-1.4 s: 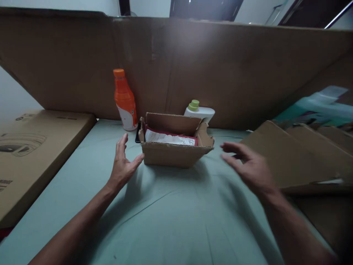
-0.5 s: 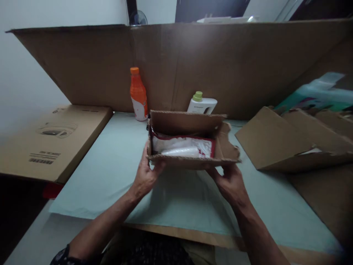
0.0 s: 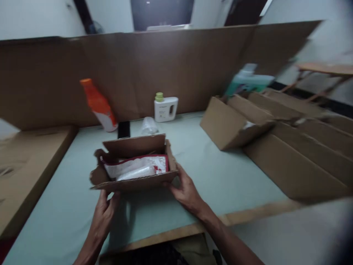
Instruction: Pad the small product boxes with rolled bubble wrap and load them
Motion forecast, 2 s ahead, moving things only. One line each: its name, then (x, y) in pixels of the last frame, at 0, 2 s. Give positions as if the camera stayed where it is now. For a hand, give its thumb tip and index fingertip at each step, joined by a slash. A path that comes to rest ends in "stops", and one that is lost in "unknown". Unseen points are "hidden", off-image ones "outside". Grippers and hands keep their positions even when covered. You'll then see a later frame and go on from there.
small open cardboard box with red-and-white pouch: (137, 168) (281, 168)
small bubble wrap roll: (149, 126) (141, 121)
left hand: (119, 187)/(117, 181) (141, 127)/(139, 125)
right hand: (165, 180)/(168, 157) (219, 197)/(215, 193)

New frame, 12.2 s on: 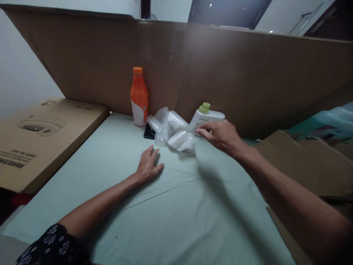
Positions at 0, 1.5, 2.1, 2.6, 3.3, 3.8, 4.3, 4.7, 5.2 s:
small open cardboard box with red-and-white pouch: (301, 241) outside (189, 215) (173, 192) (163, 189) (169, 185) (177, 169) (180, 162) (182, 150)
left hand: (161, 165)/(158, 150) (166, 234)/(159, 201) (154, 219)/(147, 199) (140, 209)/(135, 211) (139, 208)/(131, 202) (143, 205)/(135, 189) (154, 183)/(148, 166) (157, 175)/(151, 160) (154, 185)/(145, 166)
right hand: (197, 125)/(200, 130) outside (225, 248)/(215, 219) (199, 146)/(194, 135) (251, 202)/(249, 198) (187, 216)/(188, 201) (192, 195)/(194, 183) (196, 184)/(195, 174) (219, 201)/(219, 187)

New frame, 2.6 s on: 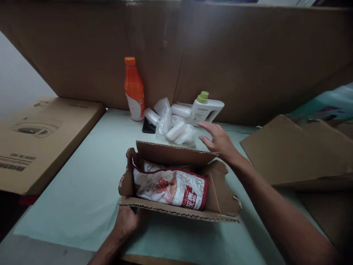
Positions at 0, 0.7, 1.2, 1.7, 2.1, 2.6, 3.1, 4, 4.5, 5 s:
small open cardboard box with red-and-white pouch: (175, 184) (166, 182) (171, 178) (178, 162) (181, 155) (182, 143) stops
long bubble wrap sheet: (176, 132) (176, 132) (176, 132) (176, 132) (176, 132) (176, 132) (197, 180) (156, 198) (153, 201) (168, 223)
left hand: (144, 203)/(140, 204) (143, 201)/(135, 197) (147, 199)/(139, 184) (156, 177)/(149, 161) (159, 169)/(152, 155) (156, 179)/(146, 161) (187, 253)/(182, 219) (142, 199)/(144, 195) (144, 200)/(145, 196) (160, 209)/(162, 192)
right hand: (200, 138)/(195, 127) (253, 189)/(252, 186) (191, 206)/(190, 192) (195, 186)/(196, 174) (198, 176)/(197, 166) (221, 190)/(221, 176) (209, 207)/(208, 210) (208, 231)/(204, 231) (182, 234)/(165, 219) outside

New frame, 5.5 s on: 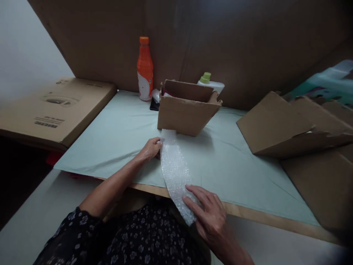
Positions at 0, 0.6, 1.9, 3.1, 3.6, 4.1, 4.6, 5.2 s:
long bubble wrap sheet: (176, 174) (169, 174) (168, 158) (166, 153) (165, 158) (172, 157) (174, 160) (176, 167)
left hand: (164, 146)/(167, 142) (163, 142)/(163, 140) (163, 173)/(166, 156) (160, 156)/(162, 147) (161, 177)/(165, 166) (164, 181)/(168, 171) (163, 164)/(162, 154) (171, 174)/(165, 161)
right hand: (200, 208)/(182, 199) (200, 201)/(185, 192) (177, 170)/(174, 166) (170, 179)/(165, 174) (178, 178)/(174, 174) (176, 181)/(171, 177) (176, 174)/(173, 168) (178, 178)/(180, 165)

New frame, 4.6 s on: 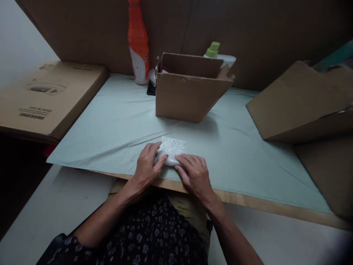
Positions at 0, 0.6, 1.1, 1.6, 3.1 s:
small open cardboard box with red-and-white pouch: (189, 90) (189, 90) (189, 90) (193, 90) (163, 104)
long bubble wrap sheet: (172, 152) (173, 167) (192, 164) (257, 62) (163, 108)
left hand: (163, 155)/(162, 144) (171, 166)/(165, 151) (176, 94)/(181, 69) (174, 96)/(181, 96) (146, 117)/(130, 106)
right hand: (177, 165)/(174, 158) (179, 169)/(181, 155) (196, 163)/(192, 157) (256, 75)/(253, 59) (187, 119)/(190, 111)

